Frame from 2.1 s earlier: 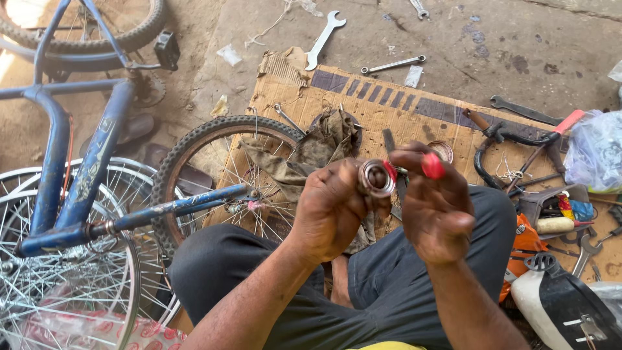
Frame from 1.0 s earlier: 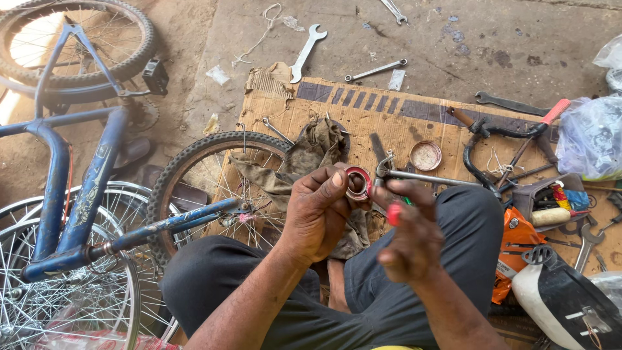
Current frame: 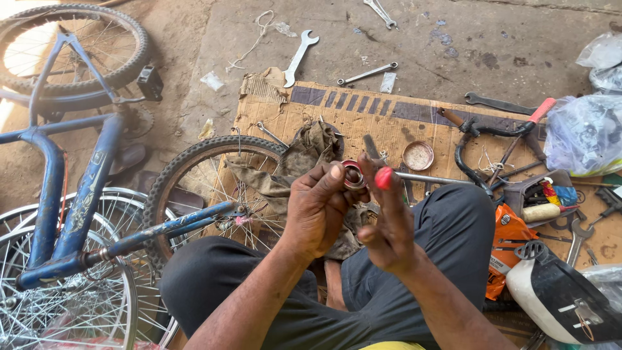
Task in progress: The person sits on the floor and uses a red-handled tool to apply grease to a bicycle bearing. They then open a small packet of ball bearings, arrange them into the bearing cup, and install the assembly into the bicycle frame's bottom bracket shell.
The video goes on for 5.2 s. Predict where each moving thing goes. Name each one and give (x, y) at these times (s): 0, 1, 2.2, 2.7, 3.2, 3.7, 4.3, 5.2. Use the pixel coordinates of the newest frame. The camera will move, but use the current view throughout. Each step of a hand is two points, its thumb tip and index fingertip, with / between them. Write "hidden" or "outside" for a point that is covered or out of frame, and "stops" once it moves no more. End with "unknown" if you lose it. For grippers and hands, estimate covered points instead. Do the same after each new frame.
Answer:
metal bearing cup: (353, 175) (355, 174) (349, 139) hidden hidden hidden hidden hidden
left hand: (333, 169)/(347, 169) (348, 185)/(347, 176) (343, 144)/(338, 146) (347, 134)/(339, 136) (332, 129)/(330, 133) (334, 135)/(326, 137) (328, 135)/(330, 134) (304, 161)/(315, 159)
right hand: (363, 231)/(386, 169) (362, 258)/(374, 212) (338, 148)/(365, 101) (356, 140)/(347, 148) (351, 147)/(351, 148) (332, 146)/(322, 145) (348, 142)/(357, 108) (359, 192)/(332, 141)

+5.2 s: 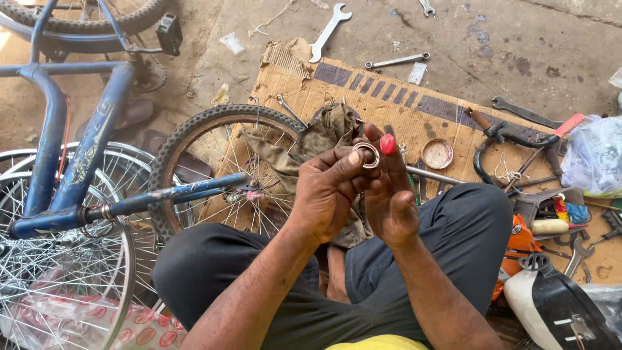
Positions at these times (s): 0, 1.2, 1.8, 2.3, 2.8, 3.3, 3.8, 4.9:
metal bearing cup: (365, 156) (375, 167) (374, 170) (375, 172) (374, 174) (378, 168) (382, 174) (382, 177)
left hand: (353, 154)/(364, 153) (358, 162)/(369, 163) (354, 159)/(372, 167) (358, 164)/(370, 162) (355, 159)/(373, 169) (370, 172)/(369, 166) (365, 166)/(380, 172) (363, 164)/(379, 172)
right hand: (411, 196)/(387, 138) (423, 201)/(410, 149) (388, 226)/(405, 168) (423, 223)/(425, 163) (387, 234)/(413, 183) (414, 244)/(444, 177) (402, 224)/(412, 164) (395, 232)/(423, 172)

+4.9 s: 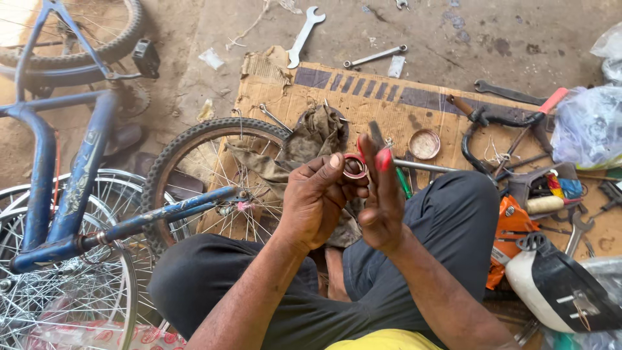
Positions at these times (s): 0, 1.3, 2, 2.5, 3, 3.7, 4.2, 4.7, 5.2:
metal bearing cup: (354, 167) (353, 164) (355, 161) (364, 159) (367, 117) (319, 147) (346, 171) (340, 169) (340, 169)
dirty brown rag: (299, 151) (299, 151) (299, 151) (299, 151) (299, 151) (299, 151) (299, 151) (294, 149) (269, 158)
left hand: (332, 157)/(350, 162) (336, 162)/(345, 160) (337, 155)/(349, 158) (354, 166)/(353, 166) (353, 108)/(364, 120) (323, 147)/(321, 152) (350, 166)/(347, 170) (325, 196)/(324, 188) (262, 160)/(262, 148)
right hand: (370, 218)/(388, 156) (387, 205)/(394, 147) (386, 207)/(403, 149) (468, 236)/(488, 201) outside unknown

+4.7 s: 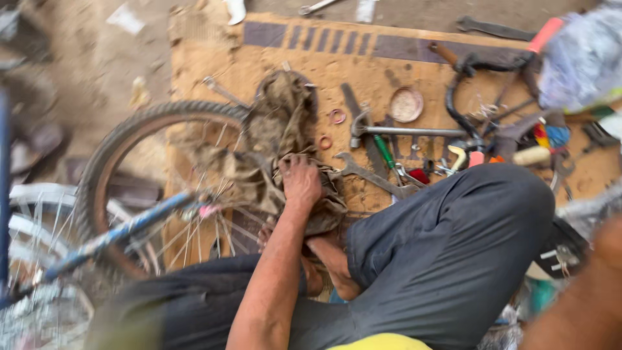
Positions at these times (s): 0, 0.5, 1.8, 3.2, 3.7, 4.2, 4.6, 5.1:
dirty brown rag: (277, 156) (264, 286) (230, 162) (408, 135) (395, 129) (395, 183) (402, 186) (391, 174)
left hand: (314, 177)/(311, 167) (240, 179)/(236, 157) (205, 129)/(210, 127) (362, 58)/(379, 54) (374, 137)/(378, 135) (390, 208)/(383, 207) (419, 203)/(414, 209) (395, 135)/(386, 125)
right hand: (465, 214)/(481, 185) (287, 183)/(277, 172) (208, 200)/(219, 149) (419, 118)/(419, 113) (381, 194)/(385, 185) (424, 238)/(424, 228) (419, 238)/(419, 238) (438, 234)/(440, 224)

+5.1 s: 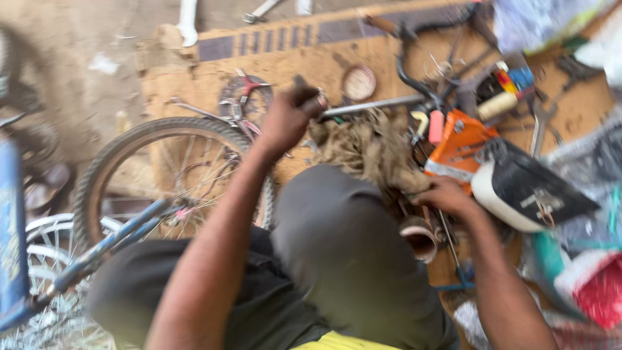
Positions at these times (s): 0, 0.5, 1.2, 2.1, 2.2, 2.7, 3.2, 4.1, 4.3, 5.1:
dirty brown rag: (367, 151) (336, 134) stops
small green box: hidden (369, 30) (238, 110) (243, 123) (242, 124) (275, 142) (318, 177) stops
small clear plastic packet: hidden hidden hidden hidden (221, 130) (252, 107) (246, 113) (244, 122) (242, 112) (309, 150)
left hand: (323, 104)/(319, 97) (250, 108)/(245, 82) (213, 109)/(228, 99) (221, 106)/(241, 112) (221, 106)/(241, 113) (258, 128)/(265, 129) (251, 115)/(253, 112) (220, 112)/(239, 115) (211, 109)/(231, 112) (229, 99)/(248, 106)
right hand: (416, 201)/(419, 190) (354, 63)/(355, 24) (248, 91)/(246, 106) (239, 127)/(232, 122) (240, 125)/(237, 122) (271, 87)/(267, 85) (256, 111)/(254, 92) (260, 114)/(249, 91) (266, 107)/(260, 92) (312, 143)/(316, 140)

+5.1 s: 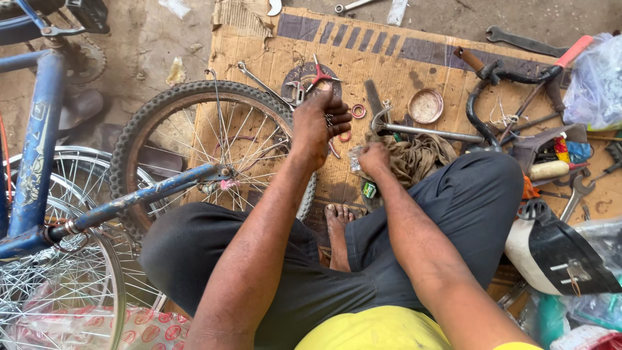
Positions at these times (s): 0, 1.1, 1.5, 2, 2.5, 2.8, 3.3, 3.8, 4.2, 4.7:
metal bearing cup: (345, 136) hidden hidden hidden (323, 82) (326, 92) (343, 137) (323, 123) (329, 127) (332, 126)
bunch of steel ball bearings: (328, 122) (372, 109) (352, 99) (347, 99) (357, 92) (375, 119) (349, 139) (333, 130) (336, 131) (336, 126)
left hand: (325, 92)/(338, 105) (341, 135)/(339, 122) (352, 140)/(352, 134) (359, 133)/(357, 118) (333, 87)/(329, 87) (324, 99)/(330, 100) (335, 128)/(339, 135) (318, 119)/(324, 127) (324, 122)/(328, 126) (327, 125)/(330, 126)
right hand: (358, 154)/(363, 152) (391, 93)/(369, 91) (390, 78)/(347, 78) (377, 80)/(340, 79) (366, 79)/(351, 75) (386, 100)/(375, 88) (372, 123)/(342, 120) (359, 117)/(326, 109) (359, 117)/(327, 109) (365, 115)/(332, 108)

